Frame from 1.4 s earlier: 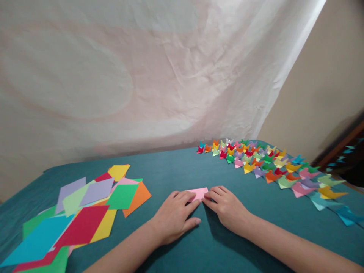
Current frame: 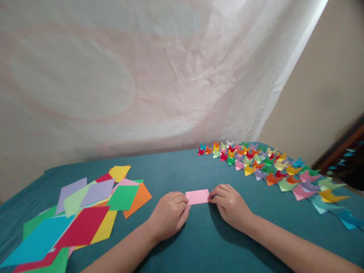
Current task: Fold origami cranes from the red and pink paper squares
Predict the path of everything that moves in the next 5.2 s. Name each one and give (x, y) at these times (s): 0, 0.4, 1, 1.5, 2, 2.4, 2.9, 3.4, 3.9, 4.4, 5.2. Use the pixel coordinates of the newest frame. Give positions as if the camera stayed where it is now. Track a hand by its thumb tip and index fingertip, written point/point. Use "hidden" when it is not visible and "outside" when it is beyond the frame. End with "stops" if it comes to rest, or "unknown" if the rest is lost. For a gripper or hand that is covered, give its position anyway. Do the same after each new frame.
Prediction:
left hand: (190, 207)/(191, 210) (189, 206)/(190, 188) (189, 207)/(192, 192) (187, 203)/(191, 207) (196, 212)/(197, 213) (191, 209)/(192, 212) (190, 211)/(192, 211) (189, 199)/(188, 206) (212, 246)/(210, 209) (209, 244)/(207, 207) (210, 243)/(207, 205)
right hand: (214, 198)/(209, 204) (210, 202)/(205, 186) (211, 202)/(206, 198) (209, 214)/(202, 210) (208, 209)/(200, 208) (216, 204)/(200, 202) (209, 205)/(203, 206) (206, 196)/(209, 204) (205, 194)/(208, 201) (204, 191)/(201, 190) (203, 192)/(201, 193)

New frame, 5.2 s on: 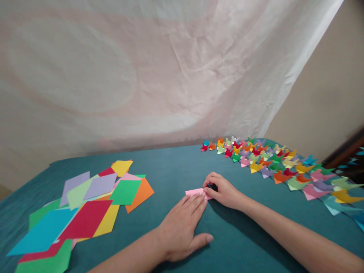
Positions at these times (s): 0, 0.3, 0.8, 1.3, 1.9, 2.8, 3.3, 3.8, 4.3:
left hand: (214, 242)/(211, 202) (211, 238)/(209, 201) (207, 228)/(206, 198) (206, 229)/(205, 198) (205, 226)/(206, 198) (203, 226)/(204, 201) (204, 225)/(204, 200) (203, 227)/(205, 203) (203, 225)/(207, 201)
right hand: (206, 189)/(205, 190) (207, 188)/(205, 190) (208, 188)/(206, 190) (217, 186)/(206, 186) (211, 204)/(203, 203) (211, 210)/(204, 205) (217, 204)/(215, 204) (219, 201)/(215, 205) (209, 206)/(206, 203)

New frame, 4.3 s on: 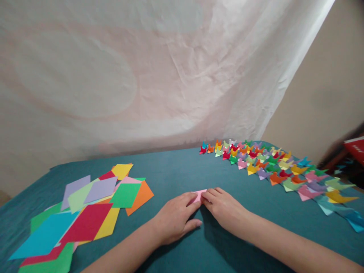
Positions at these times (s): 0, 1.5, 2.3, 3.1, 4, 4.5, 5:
left hand: (201, 226)/(205, 202) (197, 223)/(190, 209) (187, 201)/(188, 208) (186, 190)/(184, 180) (191, 189)/(193, 184) stops
right hand: (207, 207)/(204, 205) (216, 206)/(210, 203) (205, 192)/(200, 188) (199, 188)/(204, 192) (203, 185)/(199, 180) (202, 195)/(201, 183) (200, 194)/(200, 186)

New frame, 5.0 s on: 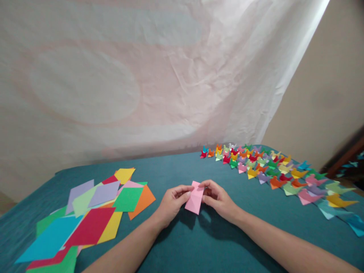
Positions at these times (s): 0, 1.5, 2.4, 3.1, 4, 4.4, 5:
left hand: (194, 194)/(196, 189) (196, 200)/(196, 191) (196, 198)/(197, 196) (193, 192)/(195, 195) (191, 190)/(191, 191) stops
right hand: (201, 197)/(201, 189) (204, 192)/(201, 191) (201, 196)/(200, 198) (202, 196)/(200, 198) (203, 191)/(201, 197) (199, 197)/(199, 202) (199, 197)/(200, 203)

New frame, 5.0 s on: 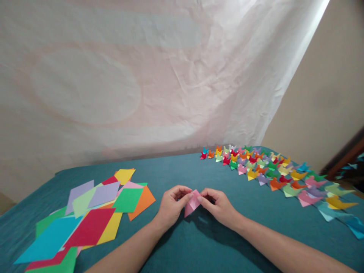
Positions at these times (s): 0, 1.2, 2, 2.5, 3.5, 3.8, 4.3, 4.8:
pink origami paper square: (193, 202) (193, 205) (195, 196) stops
left hand: (193, 195)/(192, 193) (196, 198)/(196, 201) (194, 197)/(194, 196) (191, 197)/(193, 196) (190, 196)/(191, 196) (192, 197)/(190, 189) (195, 198)/(195, 197) (194, 199)/(194, 199)
right hand: (199, 198)/(200, 204) (200, 201)/(201, 206) (201, 197)/(199, 201) (204, 196)/(202, 198) stops

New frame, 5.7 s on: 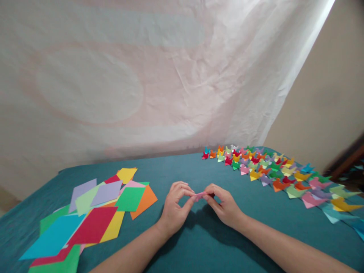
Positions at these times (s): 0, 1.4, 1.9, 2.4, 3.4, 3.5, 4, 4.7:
left hand: (196, 198)/(196, 199) (194, 193)/(195, 198) (194, 195)/(194, 198) (193, 194)/(194, 198) (196, 196)/(196, 200) (196, 196)/(196, 200) (194, 193)/(194, 198) (192, 189)/(195, 200)
right hand: (206, 196)/(203, 199) (201, 197)/(203, 204) (202, 196)/(203, 202) (202, 198)/(205, 203) (200, 198)/(207, 207) (200, 197)/(206, 206) (200, 196)/(204, 204) (202, 194)/(204, 201)

